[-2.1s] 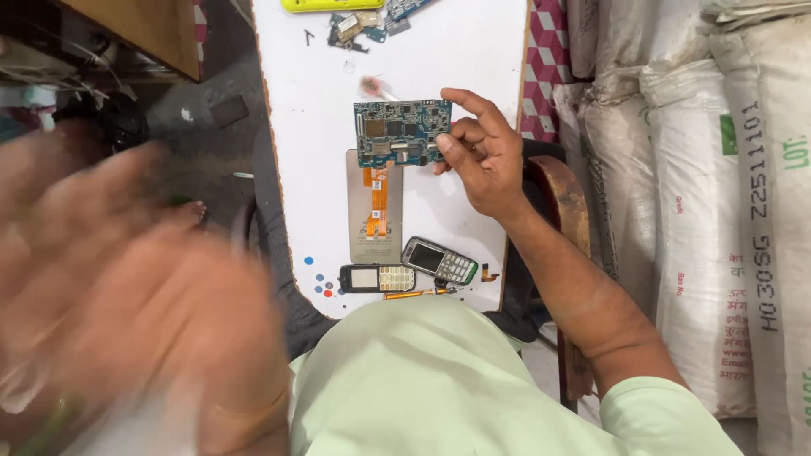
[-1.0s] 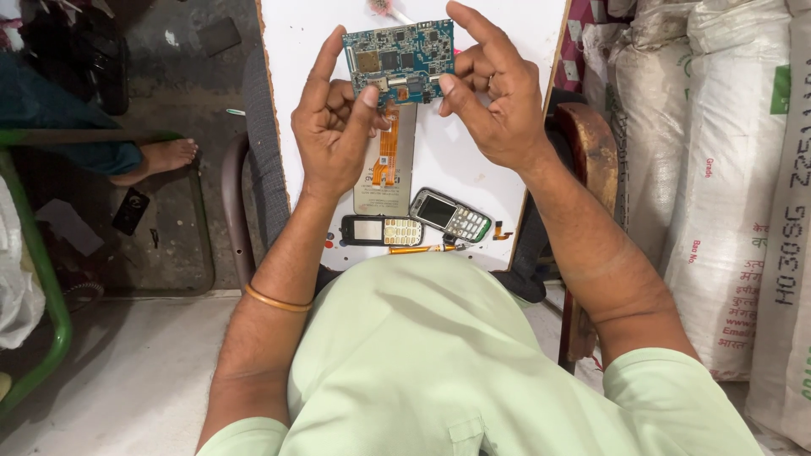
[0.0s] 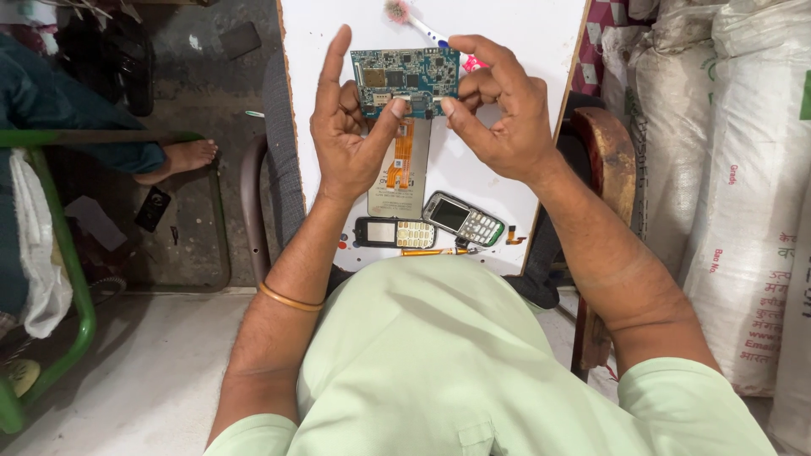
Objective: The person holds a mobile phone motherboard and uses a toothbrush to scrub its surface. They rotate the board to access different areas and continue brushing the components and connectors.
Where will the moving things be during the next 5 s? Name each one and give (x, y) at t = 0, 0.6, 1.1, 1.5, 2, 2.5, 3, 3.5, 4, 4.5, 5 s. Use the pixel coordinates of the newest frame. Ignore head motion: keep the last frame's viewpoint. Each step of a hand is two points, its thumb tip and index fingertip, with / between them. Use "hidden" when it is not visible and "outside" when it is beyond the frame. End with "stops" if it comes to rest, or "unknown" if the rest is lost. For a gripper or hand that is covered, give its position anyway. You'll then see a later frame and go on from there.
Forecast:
blue motherboard with orange ribbon cable: (405, 84) (414, 82) (414, 80) (414, 82) (444, 83) (438, 79) (431, 89) (419, 84) (423, 76) stops
left hand: (398, 105)/(345, 40) (357, 88)/(364, 49) (362, 89)/(367, 61) (362, 89)/(365, 65) (391, 105)/(390, 93) (384, 99)/(385, 75) (376, 92)/(376, 68) (356, 83)/(365, 53) (356, 92)/(379, 96) (354, 96)/(379, 90) (349, 91)/(376, 93)
right hand: (445, 102)/(456, 41) (458, 94)/(477, 21) (464, 89)/(469, 28) (463, 93)/(471, 33) (490, 69)/(489, 33) (453, 99)/(490, 30) (432, 126)/(477, 28) (425, 138)/(454, 51) (426, 132)/(464, 44) (422, 136)/(462, 47) (422, 138)/(459, 55)

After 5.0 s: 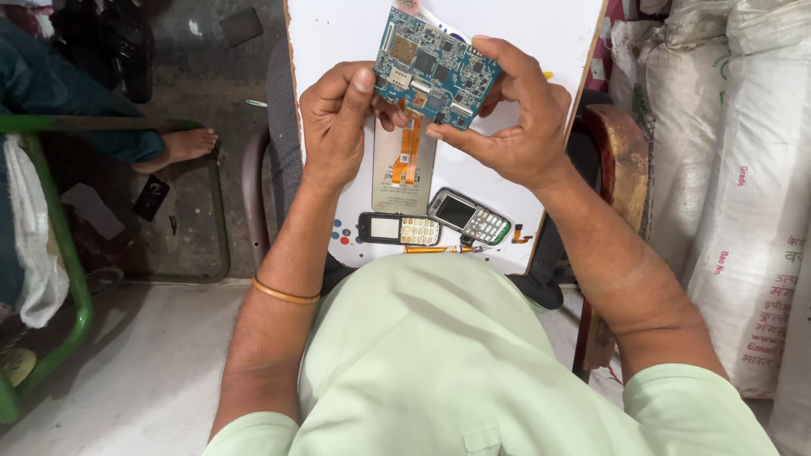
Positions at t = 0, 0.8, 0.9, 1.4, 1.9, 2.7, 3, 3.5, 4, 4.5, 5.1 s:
blue motherboard with orange ribbon cable: (436, 68) (411, 97) (411, 97) (405, 98) (413, 83) (421, 73) (417, 67) (394, 48) (418, 60) (417, 88) (424, 95)
left hand: (361, 81)/(389, 84) (353, 70)/(373, 93) (351, 67)/(373, 91) (343, 65)/(370, 86) (352, 67)/(380, 82) (365, 73)/(380, 83) (359, 72)/(375, 82) (337, 61)/(359, 70) (355, 62)/(372, 72) (362, 70)/(369, 88) (371, 76)/(384, 89)
right hand: (435, 132)/(478, 45) (459, 103)/(441, 88) (460, 104)/(441, 98) (454, 106)/(436, 100) (472, 81)/(449, 77) (464, 92)/(462, 49) (473, 85)/(483, 32) (467, 277)/(474, 265) (481, 167)/(492, 154) (440, 143)/(482, 66) (442, 152)/(485, 63)

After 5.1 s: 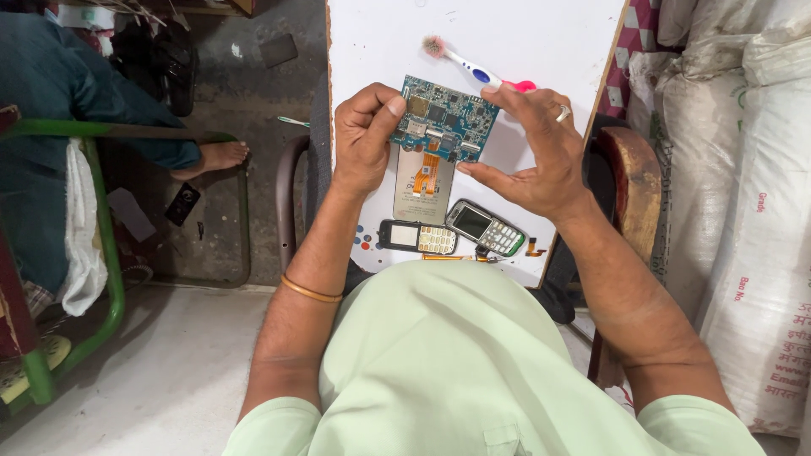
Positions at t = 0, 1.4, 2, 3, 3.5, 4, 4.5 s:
left hand: (398, 100)/(409, 112) (396, 94)/(414, 103) (398, 95)/(418, 95) (407, 99)/(426, 98) (398, 97)/(416, 103) stops
right hand: (459, 170)/(502, 91) (459, 172)/(504, 89) (461, 167)/(510, 87) (459, 186)/(514, 113) (457, 181)/(507, 113) (470, 157)/(502, 91) (479, 142)/(513, 72)

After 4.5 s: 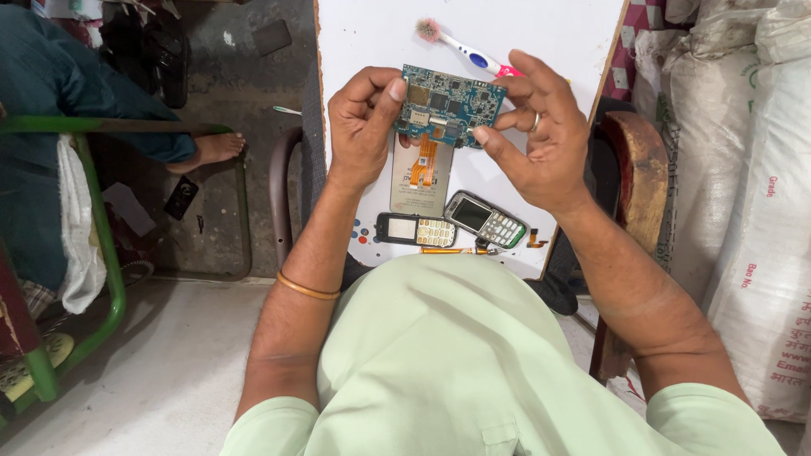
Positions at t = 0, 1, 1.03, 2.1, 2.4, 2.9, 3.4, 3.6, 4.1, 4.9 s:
blue motherboard with orange ribbon cable: (450, 108) (444, 103) (443, 104) (436, 97) (434, 93) (443, 93) (450, 89) (449, 90) (445, 95) (447, 105)
left hand: (397, 88)/(411, 89) (431, 121)/(414, 75) (431, 121)/(415, 75) (431, 117)/(387, 66) (428, 113)/(384, 63) (418, 108)/(394, 61) (390, 93)/(399, 50) (389, 91)/(399, 54) (390, 90)/(398, 66) (439, 121)/(405, 60)
right hand: (478, 130)/(513, 55) (468, 139)/(483, 78) (468, 138)/(483, 78) (482, 119)/(497, 64) (483, 120)/(497, 67) (494, 110)/(506, 60) (499, 106)/(511, 57) (497, 109)/(509, 61) (489, 118)/(504, 58) (479, 124)/(494, 61)

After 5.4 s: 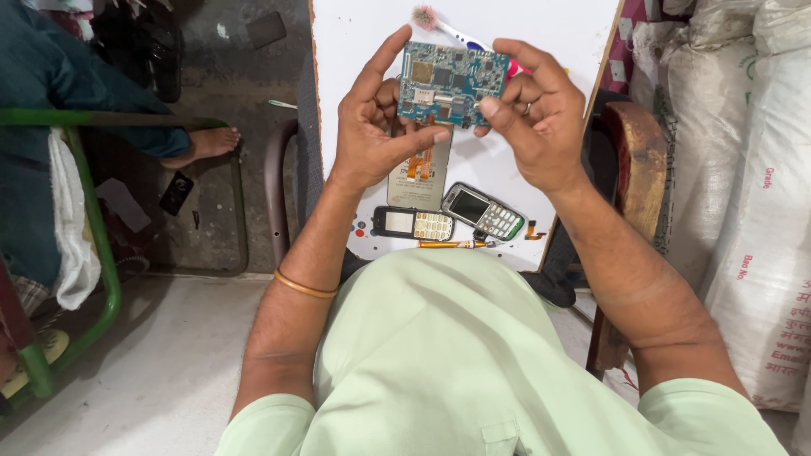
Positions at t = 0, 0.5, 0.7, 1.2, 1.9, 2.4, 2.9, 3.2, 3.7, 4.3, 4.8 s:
blue motherboard with orange ribbon cable: (452, 84) (445, 91) (443, 93) (451, 90) (454, 93) (453, 93) (457, 92) (463, 93) (468, 96) (462, 92) (451, 93)
left hand: (443, 130)/(402, 35) (438, 132)/(400, 45) (438, 132)/(398, 48) (428, 135)/(401, 44) (430, 141)/(407, 49) (427, 139)/(404, 48) (435, 141)/(408, 50) (436, 137)/(412, 52) (410, 95)/(416, 72) (407, 88)/(411, 68) (392, 78)/(399, 49)
right hand: (485, 104)/(496, 47) (483, 132)/(486, 51) (475, 138)/(485, 51) (486, 131)/(494, 47) (483, 138)/(500, 57) (483, 138)/(497, 48) (494, 113)/(503, 51) (493, 105)/(506, 52) (467, 123)/(506, 60) (461, 125)/(500, 50) (460, 141)/(497, 56)

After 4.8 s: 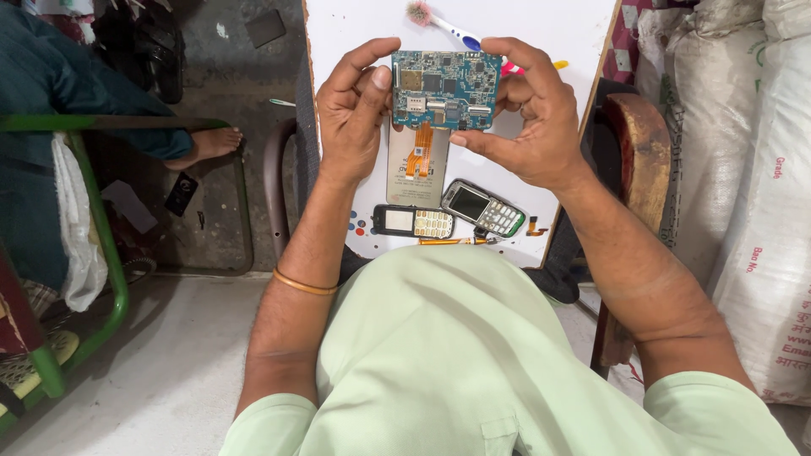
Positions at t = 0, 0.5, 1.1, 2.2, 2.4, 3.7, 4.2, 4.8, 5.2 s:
blue motherboard with orange ribbon cable: (446, 90) (445, 86) (459, 88) (452, 97) (453, 92) (452, 98) (451, 100) (454, 88) (457, 66)
left hand: (386, 77)/(394, 47) (408, 93)/(396, 39) (437, 134)/(412, 46) (442, 140)/(424, 60) (441, 136)/(415, 46) (409, 82)/(414, 57) (407, 81)/(414, 60) (401, 74)/(410, 52) (419, 89)/(403, 22)
right hand: (456, 138)/(490, 52) (453, 135)/(491, 46) (472, 134)/(512, 34) (466, 142)/(494, 46) (465, 139)/(498, 46) (475, 113)/(477, 57) (475, 113)/(476, 60) (488, 97)/(492, 39) (491, 80)/(501, 30)

